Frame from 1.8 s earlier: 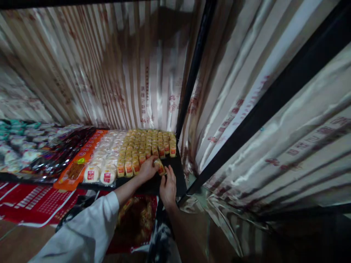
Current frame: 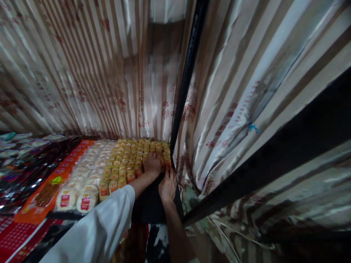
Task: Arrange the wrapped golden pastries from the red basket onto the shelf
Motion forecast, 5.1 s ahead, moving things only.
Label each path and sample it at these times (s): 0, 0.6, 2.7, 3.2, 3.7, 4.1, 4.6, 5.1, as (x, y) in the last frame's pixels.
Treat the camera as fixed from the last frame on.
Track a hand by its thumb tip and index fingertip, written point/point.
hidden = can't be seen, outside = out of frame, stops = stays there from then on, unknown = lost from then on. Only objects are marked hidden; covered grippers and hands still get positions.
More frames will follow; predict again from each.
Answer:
wrapped golden pastry: hidden hidden (107, 247) (122, 241) (136, 234) (141, 227) (154, 204) (157, 181)
left hand: (160, 161)/(161, 157) (156, 181)/(161, 173) (92, 253)/(98, 245) (107, 262)/(107, 250) (117, 257)/(125, 249) (125, 238)/(132, 229) (141, 210)/(151, 204) (151, 194)/(156, 187)
right hand: (167, 180)/(167, 165) (167, 179)/(167, 165) (111, 250)/(114, 246) (125, 245)/(128, 231) (138, 249)/(142, 225) (147, 241)/(148, 223) (151, 216)/(155, 201) (159, 187)/(161, 178)

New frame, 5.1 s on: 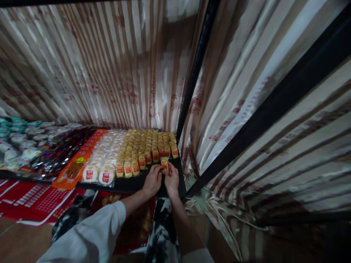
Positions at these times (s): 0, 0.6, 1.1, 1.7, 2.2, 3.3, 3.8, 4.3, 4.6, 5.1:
wrapped golden pastry: (165, 165) (169, 156) (173, 156) stops
wrapped golden pastry: hidden hidden hidden hidden hidden hidden (119, 225) (122, 218) (121, 217) (128, 208)
left hand: (160, 173)/(164, 168) (166, 163)/(168, 158) (173, 161)/(175, 158) unknown
right hand: (166, 169)/(168, 162) (171, 160)/(174, 156) (176, 163)/(177, 157) stops

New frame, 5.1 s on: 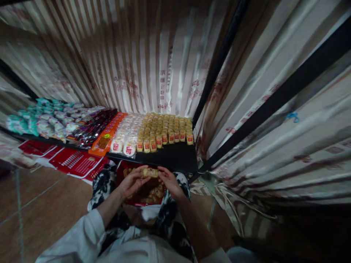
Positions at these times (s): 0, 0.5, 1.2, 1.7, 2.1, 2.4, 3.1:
wrapped golden pastry: (150, 173) (160, 164) (168, 155) (182, 144) (185, 138) stops
left hand: (144, 175)/(147, 167) (153, 164)/(158, 163) (166, 152)/(165, 153) (180, 142)/(178, 139) (184, 138)/(183, 135) (183, 139)/(183, 132) (177, 150)/(182, 148)
right hand: (157, 173)/(157, 168) (168, 167)/(165, 161) (174, 159)/(174, 155) (182, 150)/(184, 143) stops

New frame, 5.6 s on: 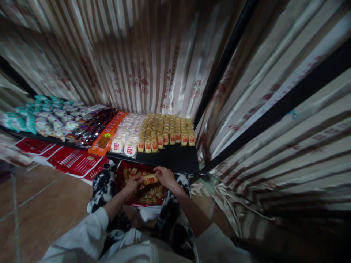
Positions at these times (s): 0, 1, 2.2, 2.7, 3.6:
wrapped golden pastry: (150, 179) (170, 157) (179, 139) stops
left hand: (147, 177)/(145, 180) (169, 154)/(171, 151) (178, 144)/(180, 139) (176, 147)/(179, 140) (174, 145)/(173, 139)
right hand: (157, 174)/(153, 171) (173, 162)/(174, 160) (181, 151)/(179, 143) (180, 151)/(180, 142) (177, 148)/(178, 140)

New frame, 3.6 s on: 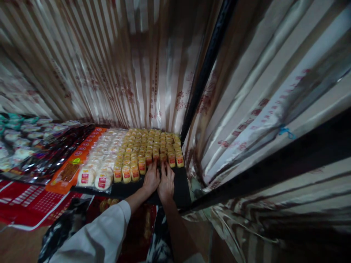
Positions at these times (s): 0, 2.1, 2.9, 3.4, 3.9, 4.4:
wrapped golden pastry: hidden hidden hidden (128, 219) (146, 192) (156, 169)

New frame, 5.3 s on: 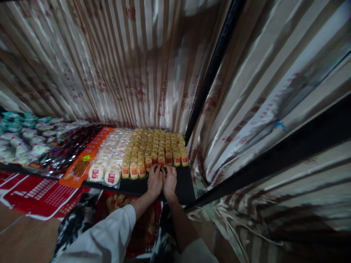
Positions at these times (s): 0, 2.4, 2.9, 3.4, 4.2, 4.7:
wrapped golden pastry: hidden (136, 227) (136, 216) (146, 197) (154, 165) (154, 163)
right hand: (165, 171)/(162, 167) (141, 227)/(140, 228) (145, 209)/(141, 217) (155, 200)/(151, 196) (157, 176)/(154, 170) (157, 176)/(154, 166)

